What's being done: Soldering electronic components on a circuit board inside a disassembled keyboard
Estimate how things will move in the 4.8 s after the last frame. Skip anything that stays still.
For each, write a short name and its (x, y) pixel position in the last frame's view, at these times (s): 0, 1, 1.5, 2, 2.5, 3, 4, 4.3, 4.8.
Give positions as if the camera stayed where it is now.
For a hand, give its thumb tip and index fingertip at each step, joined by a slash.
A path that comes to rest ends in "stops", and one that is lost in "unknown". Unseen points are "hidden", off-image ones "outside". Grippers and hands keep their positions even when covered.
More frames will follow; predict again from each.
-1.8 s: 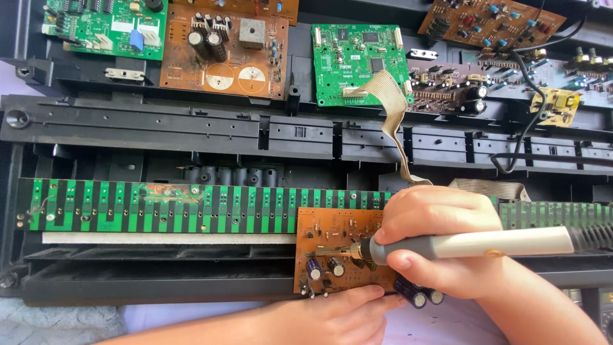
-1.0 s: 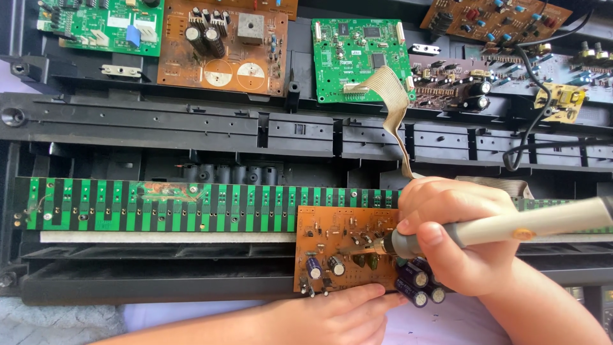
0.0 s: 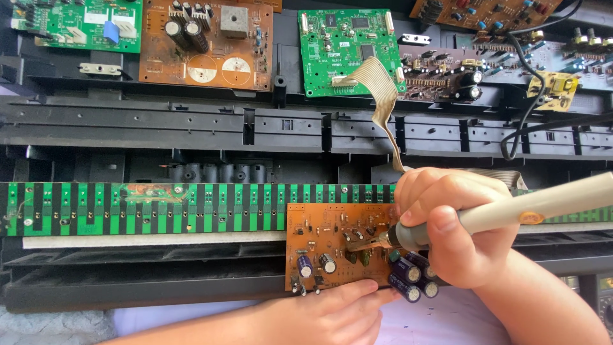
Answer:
white soldering iron with gray grip: (477, 219) (505, 228) (509, 231) (510, 256) (495, 251) (505, 236) (512, 224) (506, 223) (518, 215)
right hand: (438, 210)/(409, 221) (474, 218)/(437, 226) (481, 224)/(440, 229) (473, 240)/(439, 243) (456, 240)/(429, 240) (462, 220)/(439, 235) (462, 203)/(453, 228) (455, 202)/(446, 228) (469, 194)/(458, 223)

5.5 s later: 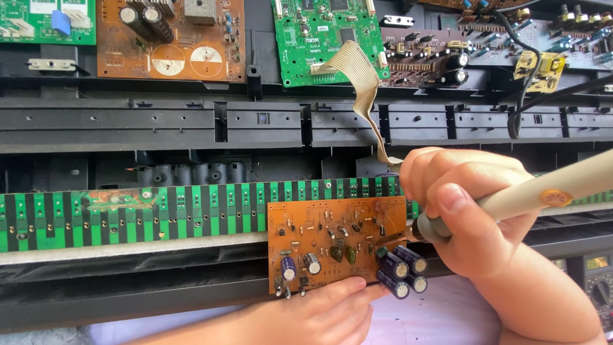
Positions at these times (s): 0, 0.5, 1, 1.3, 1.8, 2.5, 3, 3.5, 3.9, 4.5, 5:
white soldering iron with gray grip: (496, 206) (481, 209) (486, 192) (481, 188) (516, 193) (508, 170) (517, 165) (517, 169) (509, 179) (518, 178) (520, 187)
right hand: (443, 190)/(438, 219) (430, 196)/(429, 225) (432, 176)/(443, 209) (430, 173)/(439, 208) (464, 175)/(457, 205) (458, 146)/(456, 189) (474, 143)/(457, 182) (478, 143)/(454, 184) (469, 164)/(441, 195) (483, 158)/(446, 186) (490, 174)/(442, 190)

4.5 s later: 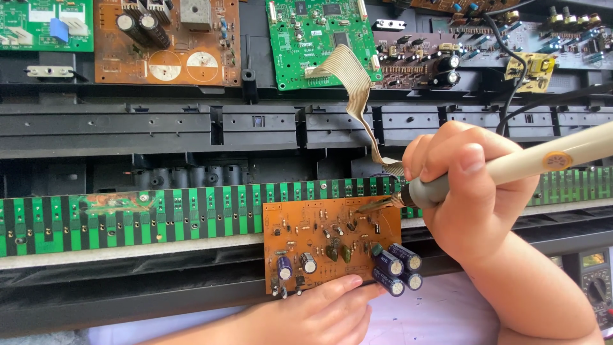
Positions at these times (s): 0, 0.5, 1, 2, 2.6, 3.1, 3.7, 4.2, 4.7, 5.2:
white soldering iron with gray grip: (502, 171) (503, 179) (491, 177) (471, 185) (500, 181) (510, 221) (439, 287) (456, 268) (443, 290) (442, 293)
right hand: (466, 151)/(434, 181) (472, 166)/(430, 185) (456, 167)/(421, 180) (436, 184)/(402, 190) (448, 172)/(448, 201) (458, 215)/(452, 242) (371, 329)/(360, 291) (397, 300)/(376, 271) (374, 326)/(362, 287) (375, 327)/(359, 289)

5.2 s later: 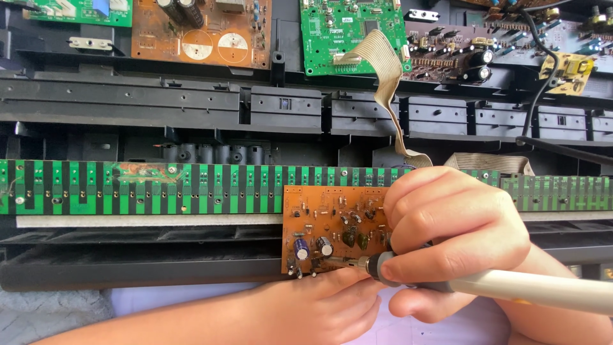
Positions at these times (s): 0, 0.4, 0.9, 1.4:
white soldering iron with gray grip: (469, 282) (470, 293) (439, 286) (463, 275)
left hand: (364, 313)/(374, 290) (365, 309)/(354, 299) (380, 308)/(377, 285) (365, 314)/(367, 291)
right hand: (399, 308)/(382, 274) (403, 331)/(378, 287) (373, 332)/(354, 285) (411, 326)/(374, 272)

